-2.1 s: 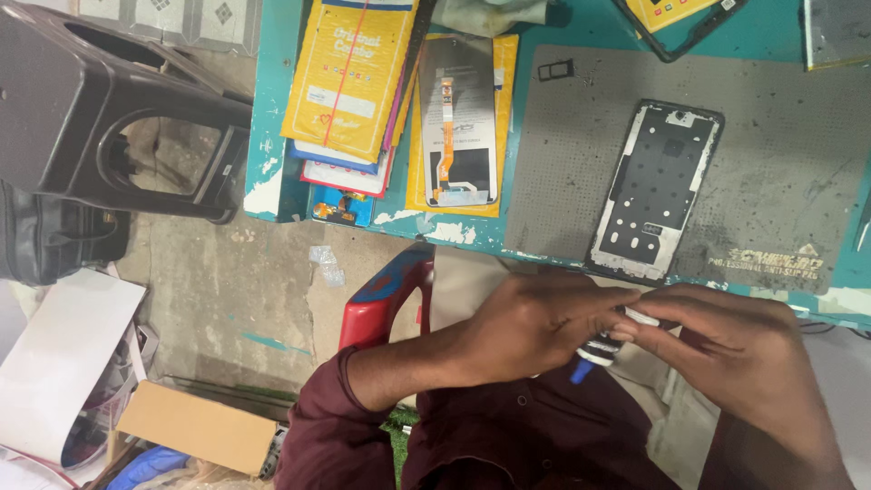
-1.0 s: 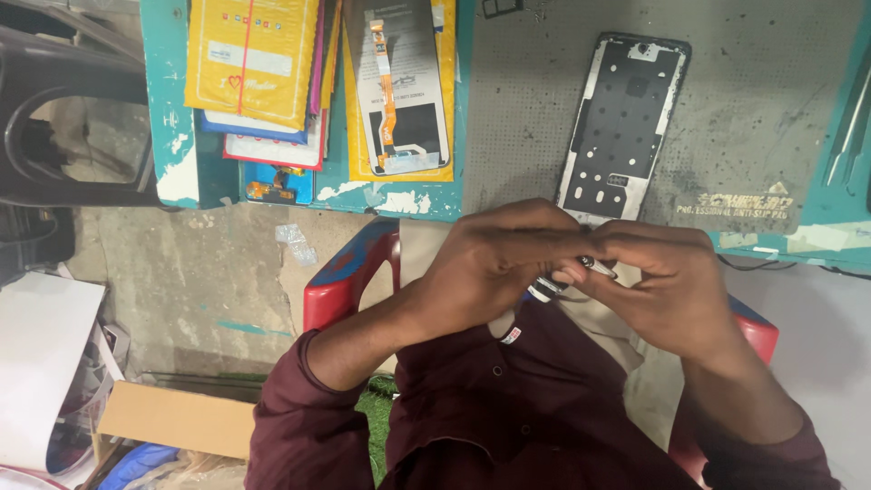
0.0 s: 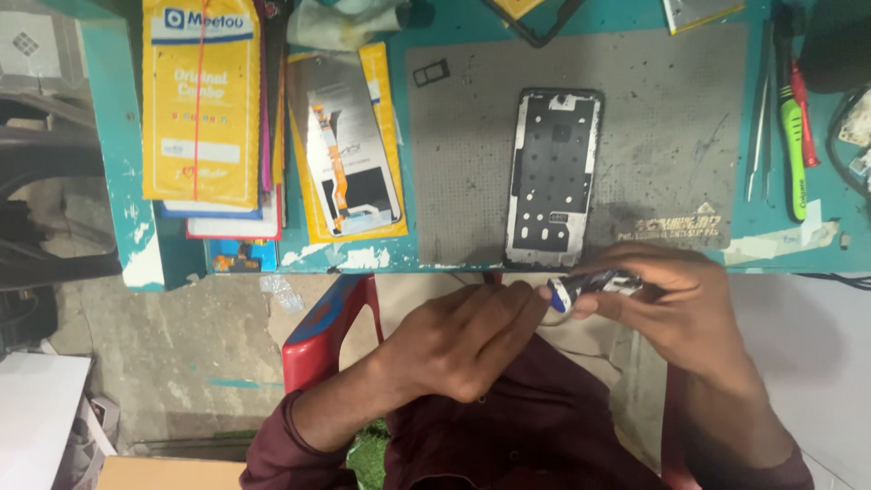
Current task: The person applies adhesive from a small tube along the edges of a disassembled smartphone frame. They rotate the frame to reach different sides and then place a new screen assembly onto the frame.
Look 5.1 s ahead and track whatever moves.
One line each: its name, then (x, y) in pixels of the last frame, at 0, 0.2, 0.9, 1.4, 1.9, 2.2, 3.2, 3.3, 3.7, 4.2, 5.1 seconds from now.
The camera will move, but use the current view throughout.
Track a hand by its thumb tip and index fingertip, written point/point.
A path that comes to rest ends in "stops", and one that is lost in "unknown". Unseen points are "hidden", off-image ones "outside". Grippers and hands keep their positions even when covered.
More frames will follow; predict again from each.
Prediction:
black smartphone frame: (553, 178) (553, 178) (553, 178) (553, 178) (553, 178) (553, 178) (594, 178) (586, 181) (595, 183) (541, 215) (524, 212)
adhesive tube with blue nozzle: (596, 286) (596, 287) (587, 294) (588, 305) (761, 223) (737, 247) (659, 195) (655, 196) (642, 195) (633, 161) (613, 120)
small blue tube cap: (521, 296) (524, 296) (535, 298) (553, 268) (572, 235) (727, 107) stops
left hand: (523, 312)/(537, 288) (528, 313)/(542, 290) (544, 308)/(529, 282) (513, 309)/(523, 282) (544, 244)/(577, 221) (689, 70)/outside (566, 308)/(618, 112) (575, 296)/(618, 103) (581, 302)/(634, 89) (535, 325)/(565, 145) (507, 254)/(515, 137)
right hand: (586, 299)/(578, 269) (586, 302)/(582, 279) (586, 296)/(581, 269) (578, 312)/(580, 279) (734, 229)/(742, 217) (718, 243)/(733, 228) (654, 198)/(661, 195) (656, 202)/(663, 192) (641, 198)/(650, 188) (618, 166)/(630, 141) (607, 125)/(612, 97)

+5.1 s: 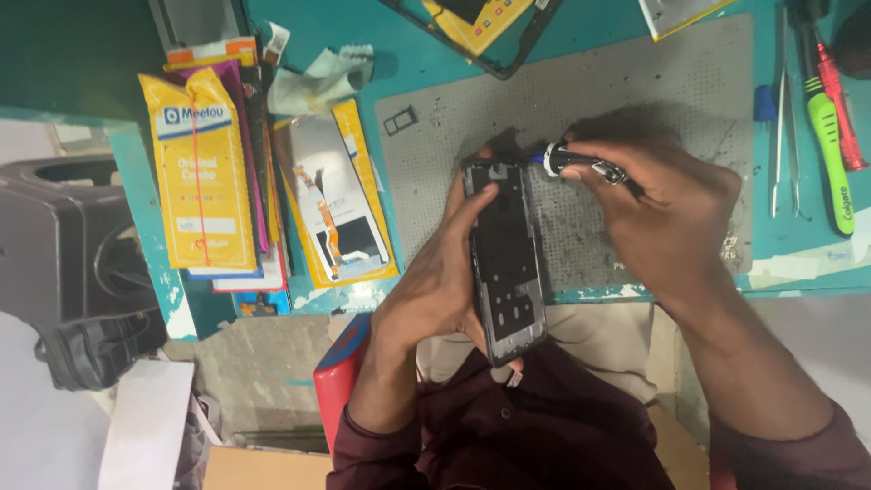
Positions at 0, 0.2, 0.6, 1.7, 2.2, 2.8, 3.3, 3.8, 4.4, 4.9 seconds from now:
left hand: (498, 297)/(481, 192) (502, 280)/(488, 194) (525, 306)/(493, 206) (527, 311)/(496, 202) (516, 356)/(495, 205) (484, 263)/(497, 200) (523, 288)/(495, 203) (519, 349)/(492, 212) (525, 324)/(495, 209) (516, 293)/(492, 211)

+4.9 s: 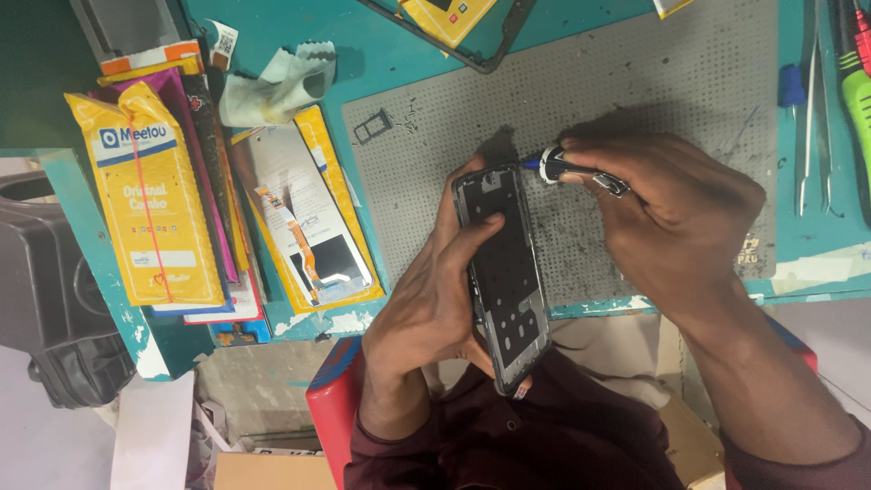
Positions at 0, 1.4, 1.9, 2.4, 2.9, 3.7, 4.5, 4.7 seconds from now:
black smartphone frame: (504, 278) (507, 278) (523, 283) stops
adhesive tube with blue nozzle: (577, 169) (578, 180) (579, 185) (586, 191) (584, 200) (585, 208) (585, 221) (585, 226)
left hand: (520, 305)/(489, 223) (528, 324)/(492, 207) (547, 362)/(507, 206) (539, 384)/(509, 198) (539, 388)/(506, 200) (537, 382)/(510, 198) (533, 376)/(506, 201) (534, 372)/(504, 209)
right hand: (583, 171)/(576, 152) (581, 175)/(570, 160) (589, 171)/(575, 162) (612, 184)/(588, 173) (612, 186)/(583, 181) (613, 193)/(584, 186) (624, 216)/(587, 205) (623, 221)/(590, 211)

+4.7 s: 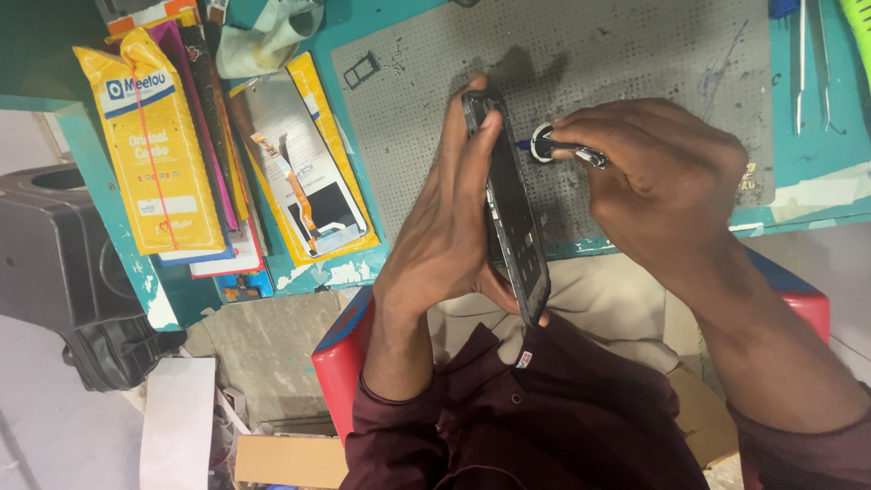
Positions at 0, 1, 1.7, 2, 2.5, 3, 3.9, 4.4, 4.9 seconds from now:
adhesive tube with blue nozzle: (563, 147) (571, 187) (572, 213) (575, 216) (595, 215) (584, 215) (583, 221) stops
left hand: (529, 315)/(479, 127) (489, 211)/(485, 126) (530, 314)/(478, 128) (532, 318)/(482, 120) (533, 326)/(469, 133) (517, 226)/(469, 136) (528, 309)/(471, 126) (536, 259)/(469, 117) (536, 289)/(471, 120)
right hand: (602, 141)/(564, 126) (600, 182)/(571, 169) (591, 200)/(569, 195) (592, 205)/(574, 200) (600, 210)/(590, 196) (590, 210)/(583, 196) (591, 212)/(582, 201) (591, 212)/(580, 205) (591, 212)/(579, 207)

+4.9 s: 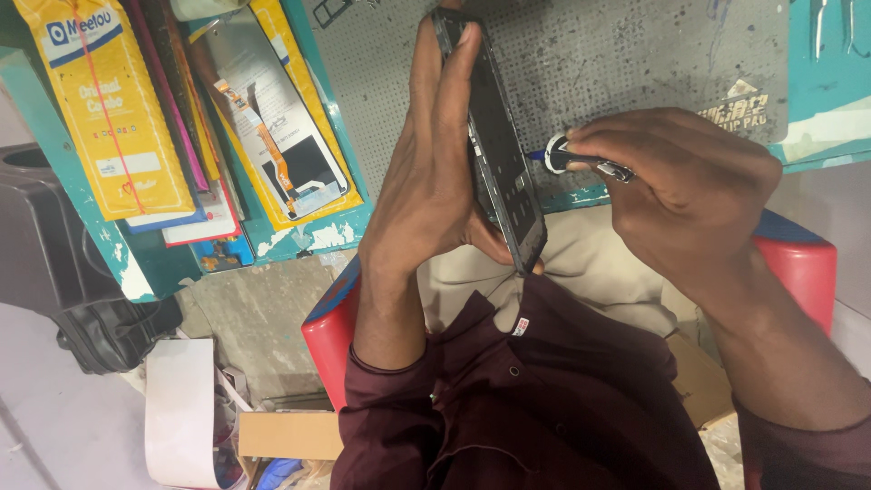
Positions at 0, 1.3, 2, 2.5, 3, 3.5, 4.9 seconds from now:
black smartphone frame: (497, 142) (497, 142) (494, 137) (494, 132) (491, 129) (421, 134) (352, 227)
adhesive tube with blue nozzle: (584, 159) (590, 189) (591, 202) (597, 207) (597, 215) (672, 193) (573, 130)
left hand: (535, 242)/(454, 35) (528, 255)/(458, 36) (531, 264)/(453, 30) (533, 253)/(453, 19) (533, 259)/(439, 11) (535, 207)/(265, 103) (365, 313)/(221, 245)
right hand: (594, 145)/(581, 136) (621, 170)/(592, 162) (628, 191)/(598, 177) (641, 205)/(607, 188) (639, 211)/(607, 195) (673, 204)/(671, 174) (569, 131)/(569, 100)

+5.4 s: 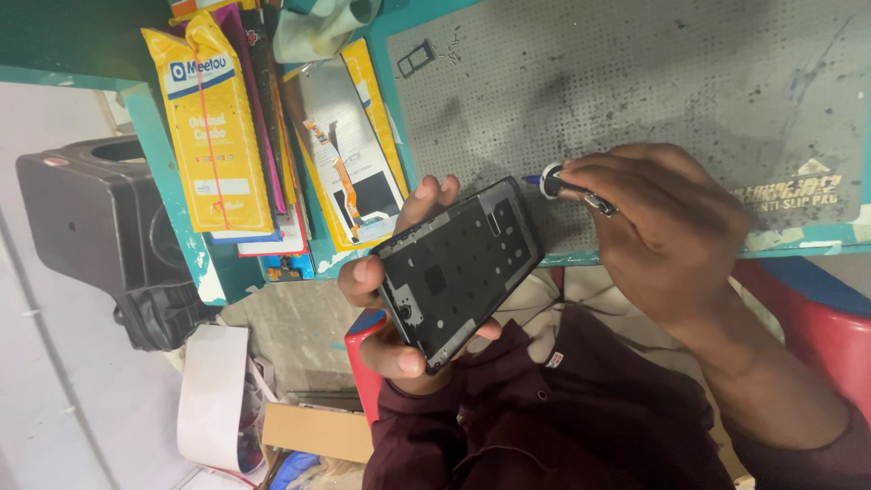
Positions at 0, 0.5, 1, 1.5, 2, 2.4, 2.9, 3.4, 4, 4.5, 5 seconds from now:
black smartphone frame: (457, 272) (464, 270) (460, 266) (458, 267) (459, 267) (459, 266) (459, 266) (459, 268) (461, 267) (462, 267) (474, 266)
left hand: (429, 357)/(360, 266) (427, 357)/(356, 270) (430, 353)/(351, 267) (421, 355)/(355, 272) (414, 361)/(347, 267) (416, 360)/(346, 267) (415, 361)/(348, 268) (429, 355)/(345, 266) (435, 352)/(352, 267) (430, 355)/(353, 258) (529, 323)/(442, 348)
right hand: (586, 182)/(571, 170) (593, 167)/(575, 154) (594, 164)/(573, 149) (589, 165)/(571, 149) (594, 165)/(573, 150) (603, 168)/(576, 153) (610, 174)/(574, 154) (611, 172)/(574, 155) (614, 175)/(577, 158) (616, 175)/(576, 161) (621, 181)/(577, 161)

